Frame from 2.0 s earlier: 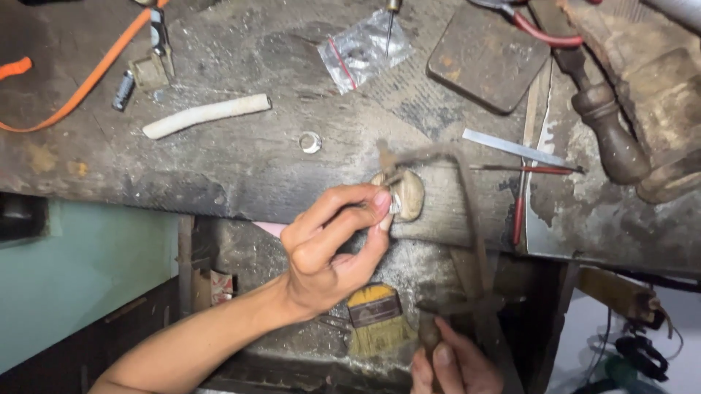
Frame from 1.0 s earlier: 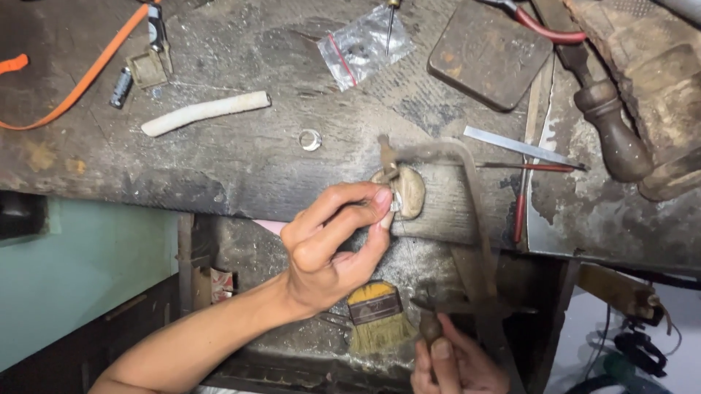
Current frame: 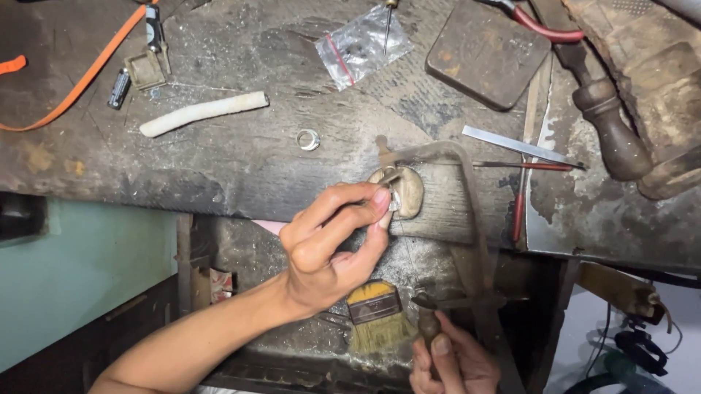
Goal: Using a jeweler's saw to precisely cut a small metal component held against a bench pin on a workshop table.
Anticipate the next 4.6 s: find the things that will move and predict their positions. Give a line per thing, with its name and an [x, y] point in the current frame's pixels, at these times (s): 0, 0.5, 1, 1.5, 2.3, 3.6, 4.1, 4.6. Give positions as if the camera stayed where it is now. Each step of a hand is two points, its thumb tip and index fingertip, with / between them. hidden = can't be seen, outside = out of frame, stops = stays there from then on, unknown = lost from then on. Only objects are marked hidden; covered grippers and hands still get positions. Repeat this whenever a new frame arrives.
jeweler's saw with wooden handle: [479, 228] [472, 230] [491, 243] [412, 221] [421, 212] [398, 253] [424, 242] [463, 223]
right hand: [439, 350]/[434, 311] [436, 351]/[431, 314] [451, 346]/[434, 326] [419, 310]/[436, 289] [427, 311]/[436, 300] [446, 319]/[441, 322] [427, 323]/[433, 304] [449, 314]/[430, 339]

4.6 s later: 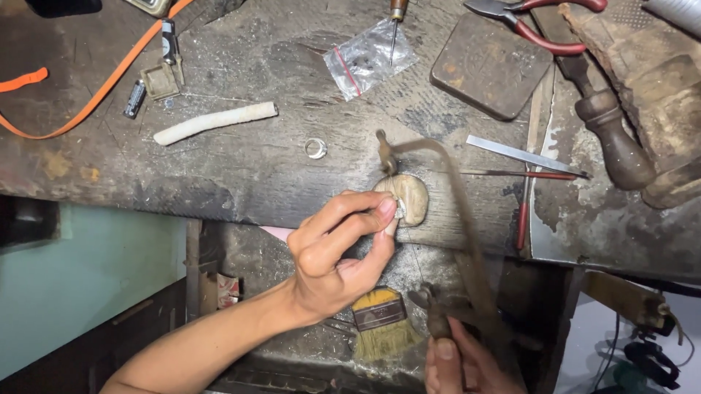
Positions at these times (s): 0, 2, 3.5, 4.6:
jeweler's saw with wooden handle: [468, 230] [595, 244] [496, 160] [641, 172]
silver ring: [399, 209] [402, 208] [353, 246] [346, 237]
left hand: [387, 220]/[390, 213] [392, 219]/[389, 213] [359, 263]/[349, 239] [350, 254]/[346, 229]
right hand: [454, 322]/[435, 346] [514, 345]/[525, 326] [549, 255]/[596, 247] [543, 270]/[567, 249]

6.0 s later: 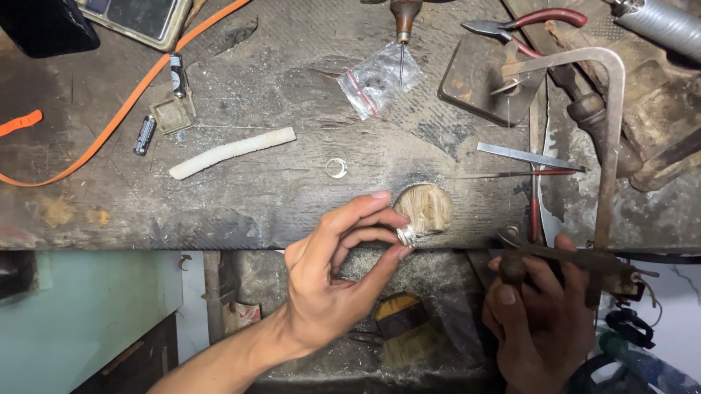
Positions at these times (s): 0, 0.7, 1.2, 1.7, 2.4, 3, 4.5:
jeweler's saw with wooden handle: [609, 175] [483, 223] [393, 227] [411, 219] [470, 210] [472, 214] [477, 237]
silver ring: [406, 234] [413, 217] stops
left hand: [409, 247]/[379, 197] [422, 225]/[409, 221] [424, 224]/[424, 214] [420, 224]/[414, 233] stops
right hand: [506, 288]/[564, 239] [458, 319]/[469, 300] [469, 290]/[452, 272] [459, 284]/[452, 273] [458, 315]/[455, 284] [464, 333]/[456, 305] [466, 348]/[456, 323]

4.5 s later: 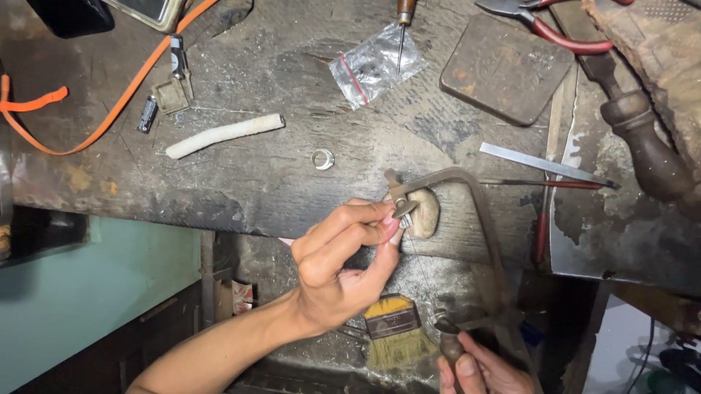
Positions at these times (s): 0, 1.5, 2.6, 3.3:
jeweler's saw with wooden handle: [491, 246] [491, 242] [566, 309] [547, 318]
silver ring: [404, 220] [404, 220] [391, 226] [366, 195]
left hand: [394, 231]/[389, 235] [395, 230]/[388, 236] [375, 244]/[378, 227] [341, 323]/[346, 303]
right hand: [459, 362]/[454, 334] [461, 361]/[453, 328] outside outside/[510, 387]

